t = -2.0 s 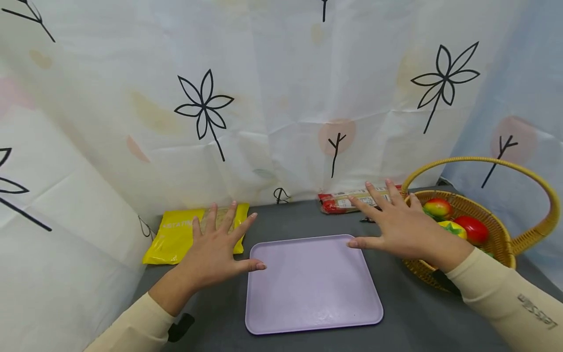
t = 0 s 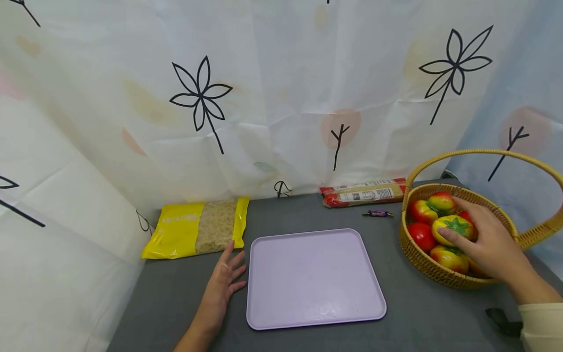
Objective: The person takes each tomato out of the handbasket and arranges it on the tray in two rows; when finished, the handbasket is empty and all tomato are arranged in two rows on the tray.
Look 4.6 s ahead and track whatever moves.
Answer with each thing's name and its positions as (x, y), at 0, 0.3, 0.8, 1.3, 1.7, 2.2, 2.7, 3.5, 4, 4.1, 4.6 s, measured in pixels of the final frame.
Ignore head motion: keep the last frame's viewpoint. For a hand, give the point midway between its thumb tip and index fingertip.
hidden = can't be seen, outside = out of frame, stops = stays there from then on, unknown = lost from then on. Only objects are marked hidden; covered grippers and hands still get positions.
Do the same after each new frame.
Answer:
yellow-red tomato: (452, 230) (452, 230) (453, 230) (453, 230) (451, 229) (434, 226) (399, 227) (334, 251) (303, 251) (298, 249) (284, 243)
left hand: (229, 253) (237, 256) (247, 268) (249, 270) (248, 270) (248, 270) (249, 271) (250, 264) stops
right hand: (447, 212) (444, 220) (447, 225) (448, 225) (446, 227) (431, 227) (396, 229) (328, 254) (297, 254) (293, 251) (277, 244)

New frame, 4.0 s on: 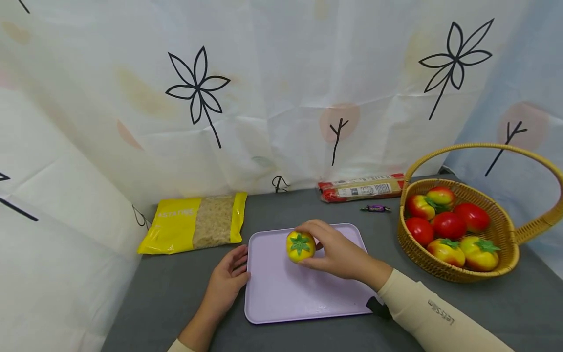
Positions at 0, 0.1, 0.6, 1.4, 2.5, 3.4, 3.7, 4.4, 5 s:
yellow-red tomato: (301, 245) (297, 244) (282, 238) (264, 241) stops
right hand: (295, 249) (291, 246) (275, 239) (258, 241) (257, 239) (276, 219) (288, 214) (334, 217) (381, 205)

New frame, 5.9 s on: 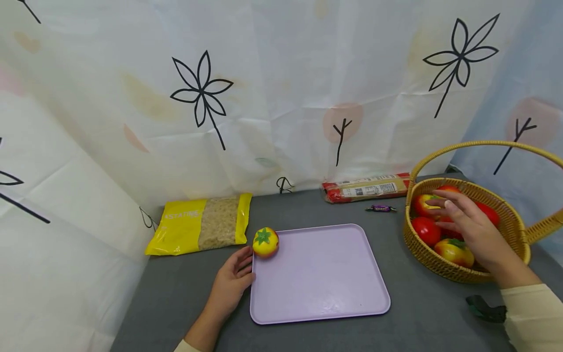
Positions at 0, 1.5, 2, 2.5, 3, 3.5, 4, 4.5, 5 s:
yellow-red tomato: (426, 231) (425, 228) (426, 225) (433, 219) (433, 216) (433, 216) (419, 215) (383, 225) (353, 225)
right hand: (438, 200) (420, 230) (420, 225) (428, 217) (430, 215) (430, 214) (418, 215) (382, 225) (350, 225)

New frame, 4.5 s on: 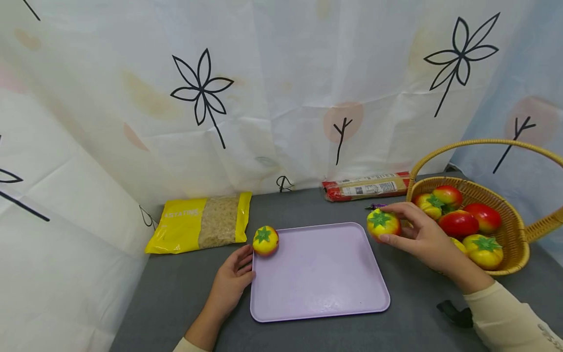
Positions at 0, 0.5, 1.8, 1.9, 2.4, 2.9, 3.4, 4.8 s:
yellow-red tomato: (384, 224) (353, 224) (299, 230) (297, 231) (294, 234) stops
right hand: (382, 224) (350, 223) (295, 230) (294, 231) (291, 234) (287, 234) (291, 226) (354, 208)

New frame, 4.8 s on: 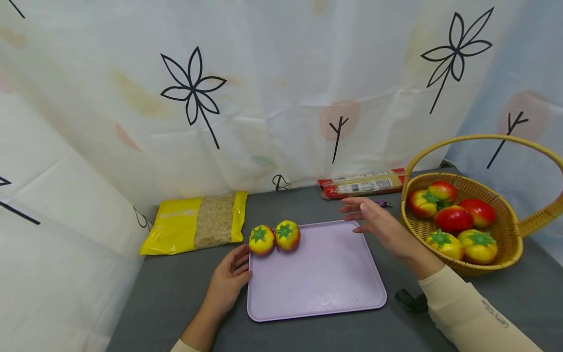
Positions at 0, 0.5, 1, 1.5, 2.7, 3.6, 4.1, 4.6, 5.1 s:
yellow-red tomato: (444, 244) (444, 244) (444, 244) (443, 244) (428, 232) (431, 227) (432, 226) (424, 223) (402, 225)
right hand: (349, 206) (398, 200) (438, 203) (432, 217) (423, 229) (433, 217) (432, 219) (425, 217) (400, 222)

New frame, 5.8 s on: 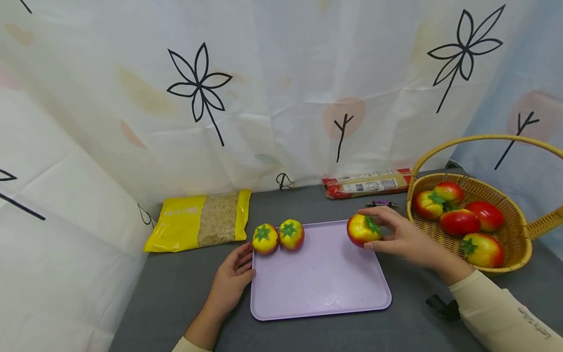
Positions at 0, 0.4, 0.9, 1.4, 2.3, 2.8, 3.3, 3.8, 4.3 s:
yellow-red tomato: (363, 230) (343, 231) (329, 228) (323, 230) stops
right hand: (362, 229) (340, 230) (325, 227) (318, 229) (312, 229) (315, 222) (333, 202) (358, 194) (389, 189)

